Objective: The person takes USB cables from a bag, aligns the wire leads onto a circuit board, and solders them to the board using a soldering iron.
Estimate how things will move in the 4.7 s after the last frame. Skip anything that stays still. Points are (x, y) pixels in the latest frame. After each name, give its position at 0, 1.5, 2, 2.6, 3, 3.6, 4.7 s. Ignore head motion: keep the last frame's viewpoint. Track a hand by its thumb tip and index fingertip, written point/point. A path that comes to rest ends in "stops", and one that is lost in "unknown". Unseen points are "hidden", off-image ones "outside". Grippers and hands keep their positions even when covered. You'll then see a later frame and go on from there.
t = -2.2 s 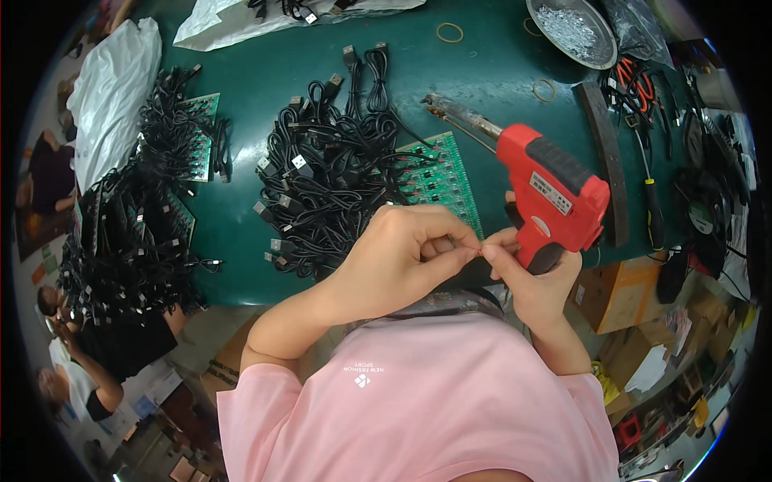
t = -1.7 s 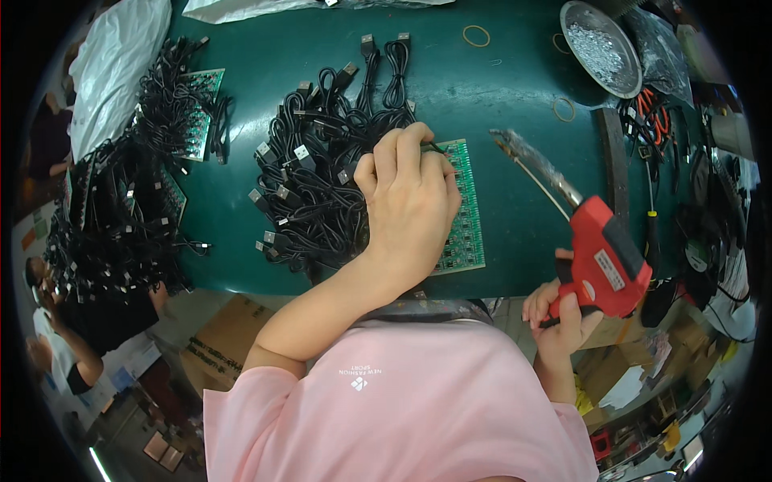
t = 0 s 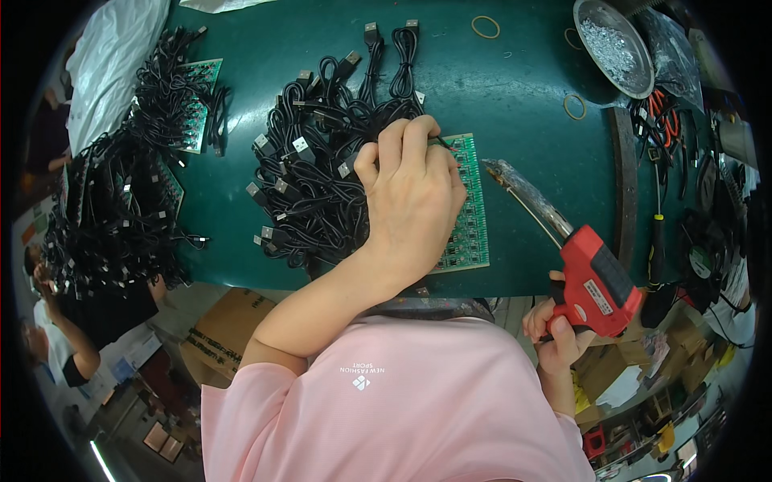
red soldering gun: (587, 265) (571, 274) (611, 260) (701, 173) (667, 189) (647, 200) (575, 180)
black USB cable: hidden hidden hidden hidden outside (356, 43) (379, 188)
right hand: (560, 316)/(554, 269) (544, 323)/(541, 291) (573, 316)/(584, 264) (671, 212)/(671, 178) (626, 232)/(638, 198) (609, 244)/(620, 203) (504, 234)/(517, 222)

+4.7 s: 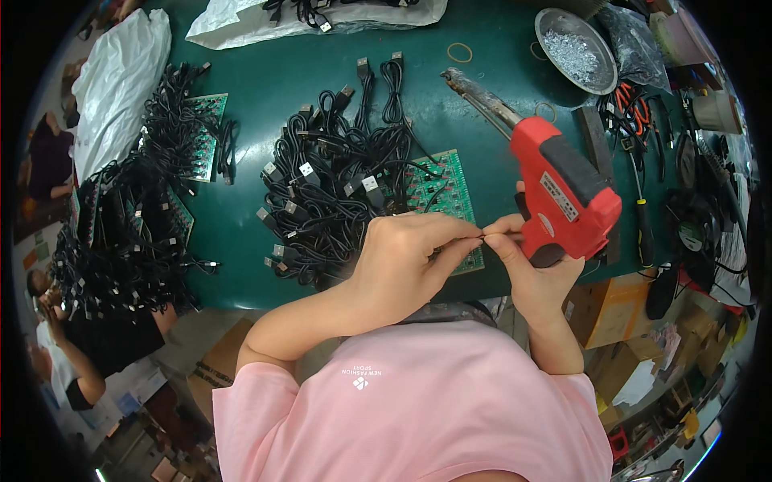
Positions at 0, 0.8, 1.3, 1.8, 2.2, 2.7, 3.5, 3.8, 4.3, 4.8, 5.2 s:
red soldering gun: (549, 175) (594, 243) (582, 259) (561, 267) (560, 265) (573, 268) (573, 275) (563, 281) (560, 278) (568, 279) (558, 280)
black USB cable: (379, 202) (378, 178) (372, 154) (380, 160) (381, 161) (382, 161) (376, 158) (377, 156) stops
left hand: (469, 245)/(470, 232) (443, 203)/(445, 193) (428, 192)/(439, 178) (440, 193)/(439, 186) (440, 193)/(439, 187) (440, 195)/(441, 185) (442, 199)/(445, 195) (441, 203)/(442, 197) stops
right hand: (493, 232)/(503, 220) (577, 291)/(569, 255) (564, 307)/(556, 270) (541, 318)/(537, 284) (545, 311)/(539, 286) (549, 320)/(546, 279) (550, 322)/(546, 282) (538, 328)/(537, 294) (536, 324)/(537, 297) (544, 328)/(545, 291) (532, 329)/(533, 303)

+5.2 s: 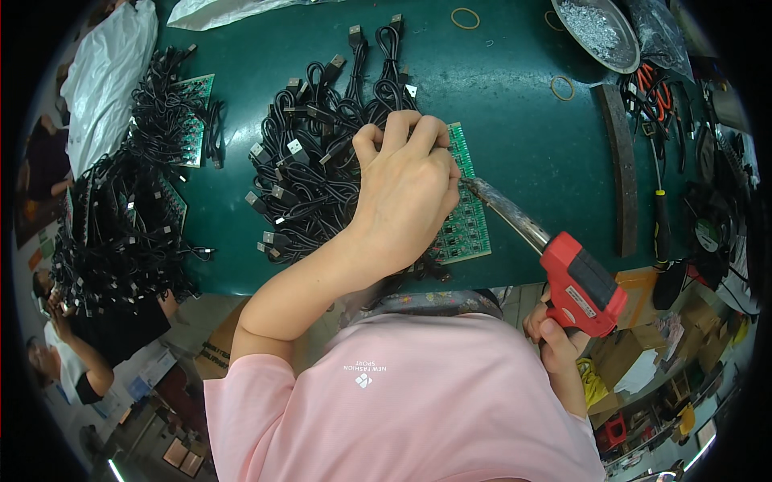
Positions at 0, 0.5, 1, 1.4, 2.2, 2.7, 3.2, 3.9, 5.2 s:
red soldering gun: (569, 270) (622, 241) (680, 144) (656, 159) (639, 163) (557, 133) (561, 147) (556, 152) (583, 271)
black USB cable: hidden hidden hidden outside (376, 117) (349, 175) (345, 200) (344, 204) (348, 207)
left hand: (447, 186)/(446, 178) (444, 181)/(444, 174) (449, 179)/(450, 166) outside (374, 58)/(381, 49) (453, 216)/(463, 207) (450, 224)/(468, 201) (461, 223)/(463, 214) (450, 186)/(446, 178)
right hand: (539, 322)/(542, 292) (581, 298)/(600, 248) (647, 187)/(652, 155) (616, 212)/(628, 174) (596, 216)/(599, 173) (484, 214)/(502, 181) (493, 213)/(505, 202) (489, 222)/(503, 206) (559, 317)/(551, 278)

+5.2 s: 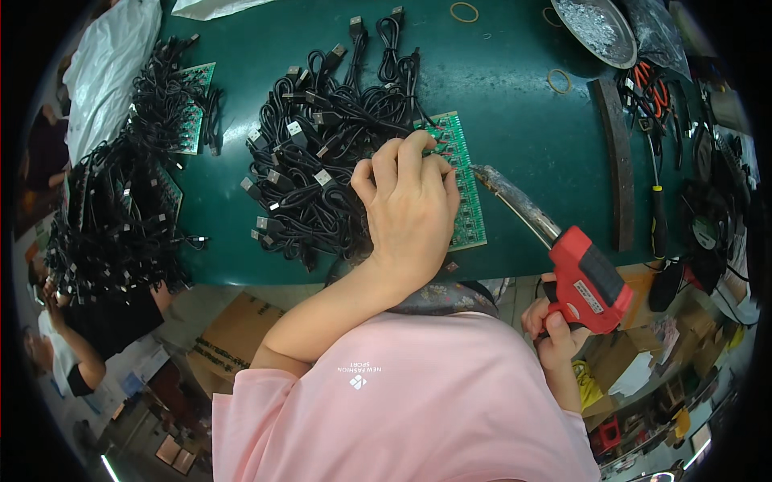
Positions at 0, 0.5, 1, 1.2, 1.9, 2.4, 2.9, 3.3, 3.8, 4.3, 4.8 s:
red soldering gun: (579, 265) (570, 261) (570, 261) (570, 261) (582, 262) (575, 271) (570, 273) (583, 271) (676, 127) (664, 173) (643, 172)
black USB cable: hidden hidden hidden hidden hidden hidden hidden hidden outside outside (286, 15)
right hand: (555, 311)/(547, 273) (548, 308)/(544, 277) (545, 308)/(542, 280) (545, 308)/(544, 280) (554, 312)/(548, 270) (547, 320)/(545, 280) (544, 316)/(542, 289) (556, 318)/(554, 272) (647, 180)/(653, 152) (625, 210)/(632, 178) (600, 217)/(614, 183)

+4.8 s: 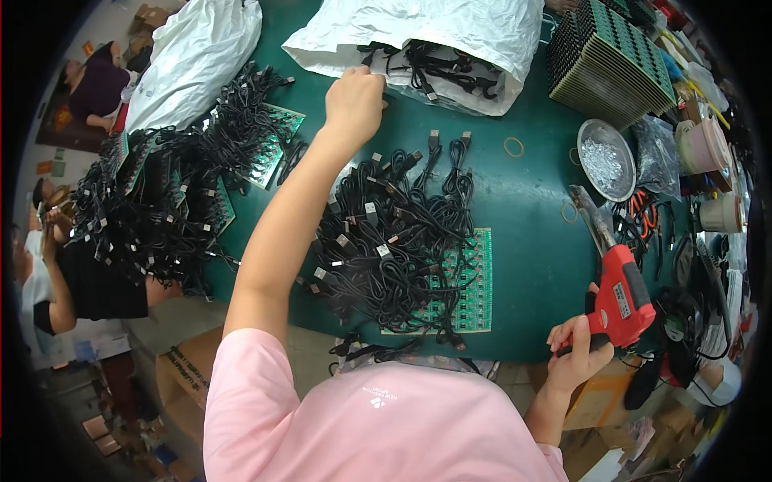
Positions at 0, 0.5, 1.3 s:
red soldering gun: (620, 283) (615, 294) (550, 288)
black USB cable: (384, 104) (361, 98) (417, 286)
left hand: (383, 102)/(376, 94) (356, 108)/(363, 107) (473, 331)/(481, 325)
right hand: (581, 317)/(596, 292) (567, 326)/(586, 297) (494, 329)/(510, 312)

